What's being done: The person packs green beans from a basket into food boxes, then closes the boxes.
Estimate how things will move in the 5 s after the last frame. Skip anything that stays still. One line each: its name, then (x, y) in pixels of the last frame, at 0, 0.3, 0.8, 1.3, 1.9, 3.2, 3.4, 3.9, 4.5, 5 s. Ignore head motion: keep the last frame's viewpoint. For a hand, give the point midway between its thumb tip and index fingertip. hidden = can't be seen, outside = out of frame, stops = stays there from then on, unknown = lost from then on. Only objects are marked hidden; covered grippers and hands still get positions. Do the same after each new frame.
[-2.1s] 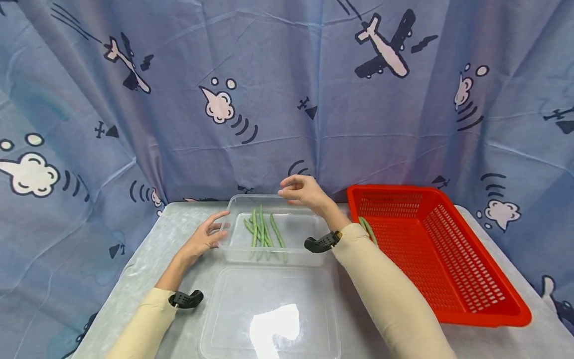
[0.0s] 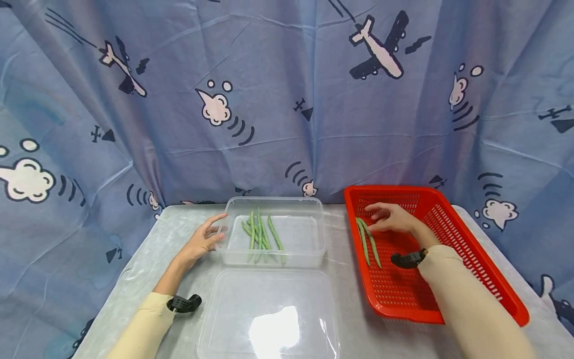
green bean: (372, 240) (372, 240) (372, 240) (372, 240) (373, 240) (377, 238) (377, 239) (378, 239) (384, 238) (386, 230)

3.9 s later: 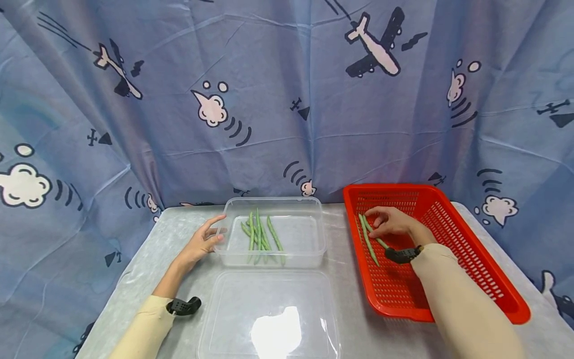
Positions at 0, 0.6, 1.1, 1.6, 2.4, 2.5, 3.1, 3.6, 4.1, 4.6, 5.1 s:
green bean: (377, 238) (382, 236) (385, 229) (386, 227) (372, 204) (370, 203) (350, 197) (318, 195) (296, 202) (277, 212) (262, 222)
right hand: (377, 225) (381, 223) (383, 215) (386, 211) (376, 187) (375, 186) (353, 179) (323, 179) (302, 186) (283, 196) (270, 208)

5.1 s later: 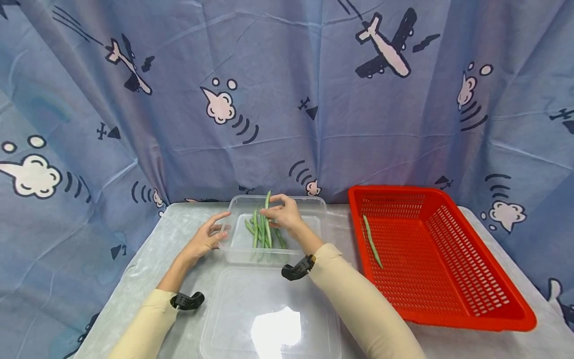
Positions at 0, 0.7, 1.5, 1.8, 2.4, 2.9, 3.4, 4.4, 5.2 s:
green bean: (371, 241) (371, 241) (371, 241) (371, 241) (371, 241) (371, 241) (371, 241) (382, 246) (383, 244)
right hand: (275, 207) (272, 214) (302, 189) (323, 182) (363, 180) (378, 201) (380, 213) (375, 226) (380, 226)

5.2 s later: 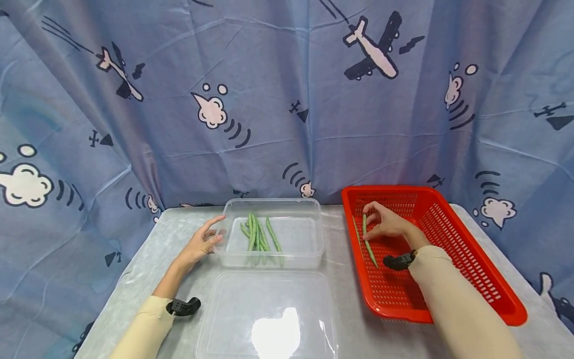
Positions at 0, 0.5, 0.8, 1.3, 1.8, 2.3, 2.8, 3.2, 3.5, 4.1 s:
green bean: (367, 241) (366, 240) (369, 237) (370, 230) (377, 220) (370, 212) (350, 201) (328, 200) (310, 203) (279, 220)
right hand: (374, 225) (372, 222) (373, 219) (375, 210) (383, 198) (375, 188) (355, 178) (334, 178) (317, 180) (285, 200)

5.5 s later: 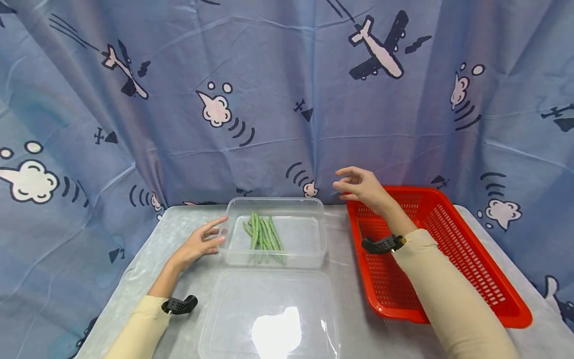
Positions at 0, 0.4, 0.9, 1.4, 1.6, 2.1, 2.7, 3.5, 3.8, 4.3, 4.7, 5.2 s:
green bean: (361, 231) (361, 231) (361, 231) (361, 231) (361, 231) (361, 231) (361, 231) (364, 237) (370, 234) (374, 229) (373, 224) (368, 217)
right hand: (345, 181) (361, 185) (373, 201) (372, 217) (372, 221) (368, 223) (366, 227) (368, 220) (376, 216) (380, 209) (380, 203) (377, 194)

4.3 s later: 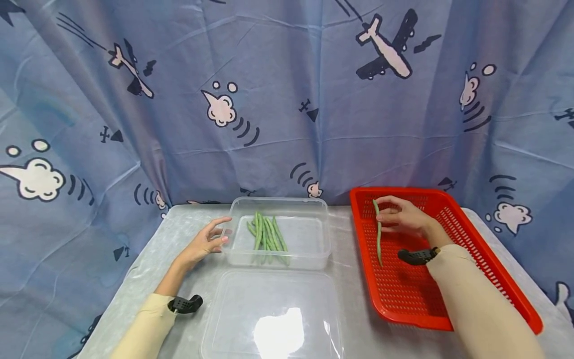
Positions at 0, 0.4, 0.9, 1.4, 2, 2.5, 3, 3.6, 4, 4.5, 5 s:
green bean: (379, 231) (379, 226) (374, 219) (369, 208) (333, 198) (300, 209) (281, 222) hidden hidden hidden hidden
right hand: (386, 211) (385, 204) (383, 196) (379, 183) (342, 177) (309, 186) (289, 202) (285, 203) (277, 206) (270, 222) (267, 242)

